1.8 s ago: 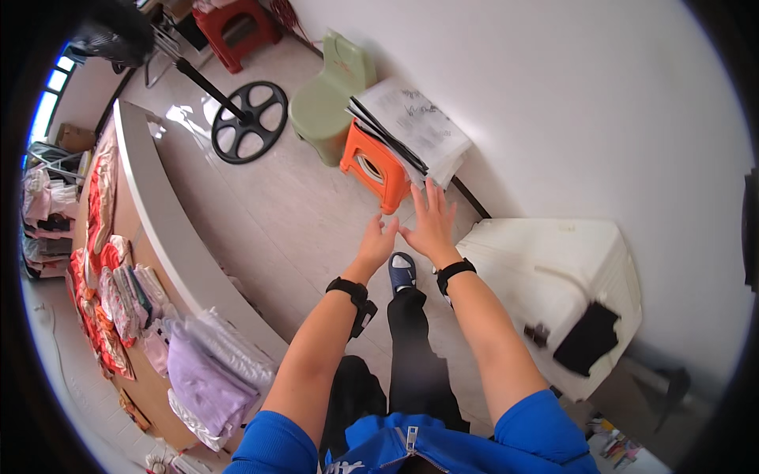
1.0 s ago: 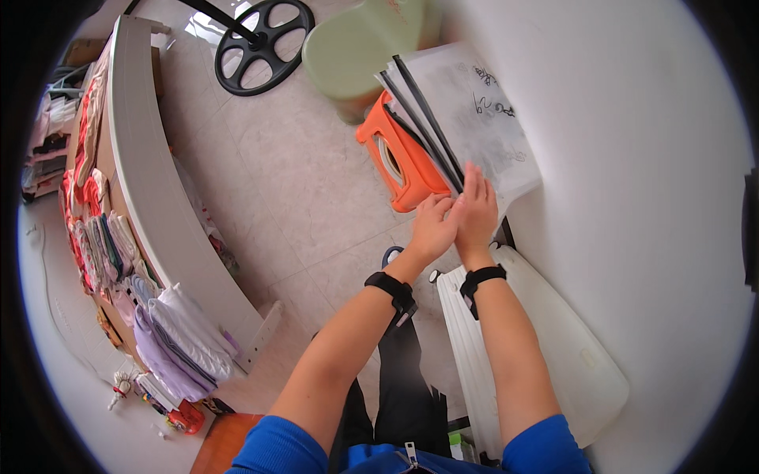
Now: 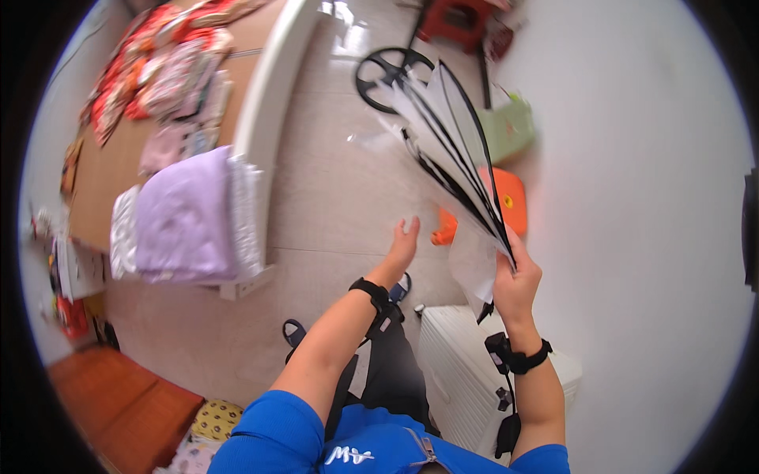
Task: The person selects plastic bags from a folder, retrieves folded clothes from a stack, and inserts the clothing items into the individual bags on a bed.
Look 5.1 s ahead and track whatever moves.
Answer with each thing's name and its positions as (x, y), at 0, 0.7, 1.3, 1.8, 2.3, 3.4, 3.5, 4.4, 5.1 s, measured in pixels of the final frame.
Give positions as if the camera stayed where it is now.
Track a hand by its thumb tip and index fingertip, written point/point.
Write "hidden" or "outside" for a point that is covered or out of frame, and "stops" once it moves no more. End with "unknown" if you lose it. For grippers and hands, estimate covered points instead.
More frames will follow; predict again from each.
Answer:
stack of frosted zip bags with ViVi print: (453, 154) (44, 280) (49, 276) (50, 218) (57, 188) (92, 187) (91, 186) (96, 160) (96, 160)
large white bags with black zippers: hidden hidden hidden hidden hidden hidden hidden (95, 203) (70, 189)
left hand: (417, 218)/(402, 220) (79, 340)/(83, 313) (50, 298)/(54, 296) (48, 227)/(51, 223) (53, 191)/(57, 188) (91, 187)/(93, 188) (88, 190)/(89, 192) (81, 213)/(80, 207) (70, 204)/(67, 199)

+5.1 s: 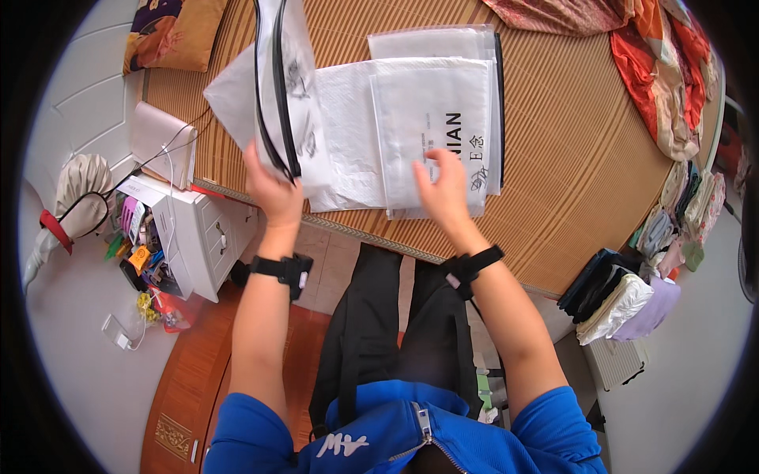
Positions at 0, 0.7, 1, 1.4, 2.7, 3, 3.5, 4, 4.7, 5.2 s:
stack of frosted zip bags with ViVi print: (445, 45) (445, 45) (445, 45) (445, 45) (446, 67) (473, 156) (464, 159) stops
large white bags with black zippers: (273, 95) (319, 37) stops
clear E.NIAN plastic bag: (433, 133) (423, 134) (446, 130) (565, 144) (606, 159) stops
white BABIBOY plastic bag: (346, 136) (346, 136) (346, 136) (346, 136) (394, 145) (400, 159) (407, 161) (395, 175) (560, 72) (263, 58)
left hand: (282, 154)/(259, 135) (384, 135)/(363, 137) (438, 165)/(434, 163) (544, 238)/(551, 213) (458, 158)/(450, 152) (430, 177)/(431, 182) (459, 193)/(437, 209) (389, 183)/(387, 202) (464, 186)/(505, 156) (108, 60)/(117, 47)
right hand: (416, 167)/(428, 154) (413, 188)/(431, 150) (439, 179)/(449, 149) (610, 203)/(595, 180) (467, 186)/(468, 170) (499, 201)/(500, 190) (498, 184)/(493, 175) (494, 193)/(523, 177) (434, 211)/(457, 164) (334, 115)/(323, 64)

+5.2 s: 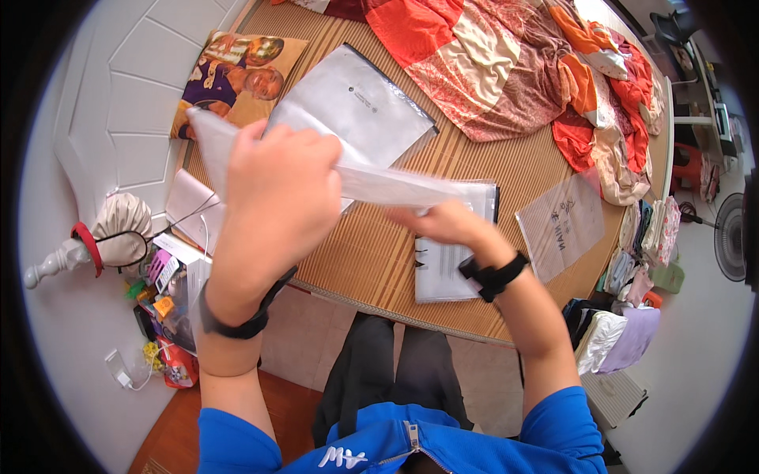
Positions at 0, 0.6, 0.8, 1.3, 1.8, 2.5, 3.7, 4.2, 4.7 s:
stack of frosted zip bags with ViVi print: (451, 255) (451, 255) (451, 255) (433, 247) (423, 237) (448, 244) (421, 237) stops
clear E.NIAN plastic bag: hidden hidden hidden hidden hidden (432, 265) (401, 270) (457, 243) (458, 236)
white BABIBOY plastic bag: (356, 181) (333, 159) (355, 167) (356, 158) stops
left hand: (316, 166)/(319, 162) (364, 88)/(367, 85) (374, 106)/(379, 102) (452, 207)/(450, 190) (489, 234)/(462, 218) (397, 254)/(390, 239) (380, 274)/(377, 280) (494, 213)/(483, 222) (408, 261)/(395, 240)
right hand: (389, 217)/(381, 188) (353, 177)/(338, 192) (411, 190)/(412, 191) (492, 254)/(497, 253) (483, 249)/(481, 250) (509, 254)/(506, 250) (429, 291)/(433, 257) (510, 273)/(513, 242) (495, 240)/(507, 226)

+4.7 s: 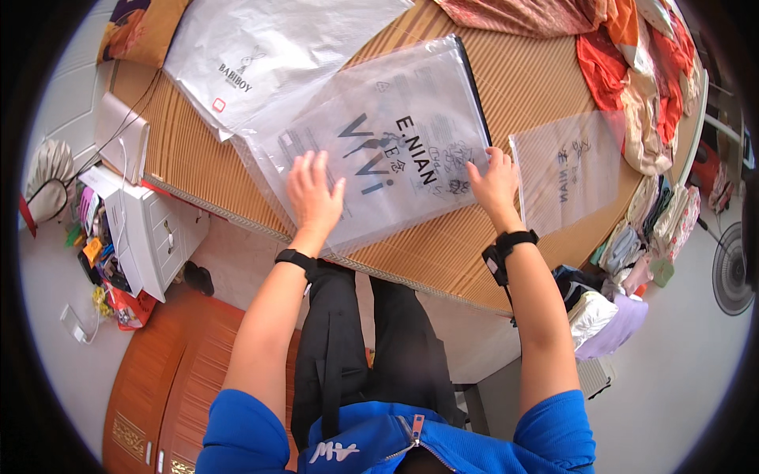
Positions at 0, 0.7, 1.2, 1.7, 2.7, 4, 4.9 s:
stack of frosted zip bags with ViVi print: (374, 148) (386, 149) (382, 143) (369, 145) (342, 157) (390, 202) (345, 90)
clear E.NIAN plastic bag: (415, 152) (419, 167) (546, 210) (570, 219) stops
white BABIBOY plastic bag: (273, 50) (273, 50) (273, 50) (273, 50) (273, 50) (338, 109) (367, 166)
left hand: (341, 181)/(321, 151) (332, 158)/(333, 146) (500, 192)/(495, 174) (269, 158)/(235, 163) (253, 150)/(231, 152) (255, 168)/(251, 167) (301, 207)/(298, 212)
right hand: (470, 166)/(489, 150) (483, 170)/(495, 163) (607, 219)/(622, 213) (474, 133)/(496, 117) (372, 59)/(391, 55) (389, 141)/(389, 141) (453, 138)/(495, 113)

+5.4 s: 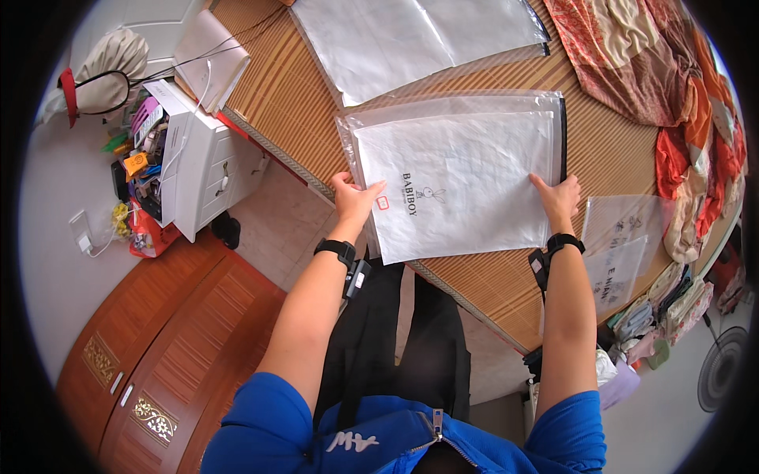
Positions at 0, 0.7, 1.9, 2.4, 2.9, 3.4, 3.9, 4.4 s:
stack of frosted zip bags with ViVi print: (457, 113) (465, 57) outside outside outside stops
large white bags with black zippers: (409, 38) (409, 38) outside outside hidden hidden hidden hidden
white BABIBOY plastic bag: (457, 184) (461, 136) (422, 17) outside outside stops
left hand: (383, 183)/(348, 176) (373, 152)/(367, 149) (346, 31)/(346, 29) (255, 19)/(258, 27) (372, 113)/(346, 90) (490, 231)/(485, 229) (552, 367)/(553, 360) (556, 437)/(566, 434)
right hand: (533, 177)/(566, 178) (567, 152)/(576, 165) (514, 63)/(516, 63) (447, 32)/(452, 35) (516, 217)/(517, 218) (512, 292)/(533, 288) (555, 388)/(556, 383) (539, 436)/(547, 438)

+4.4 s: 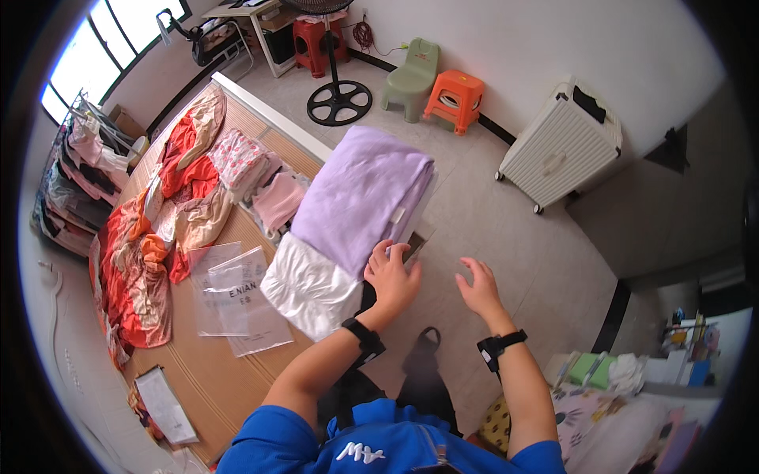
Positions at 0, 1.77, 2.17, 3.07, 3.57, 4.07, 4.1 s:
left hand: (416, 264)/(405, 249) (257, 54)/(254, 60) (243, 23)/(241, 27) outside outside outside outside
right hand: (456, 277)/(464, 253) (256, 44)/(259, 45) (256, 17)/(258, 19) outside outside outside outside

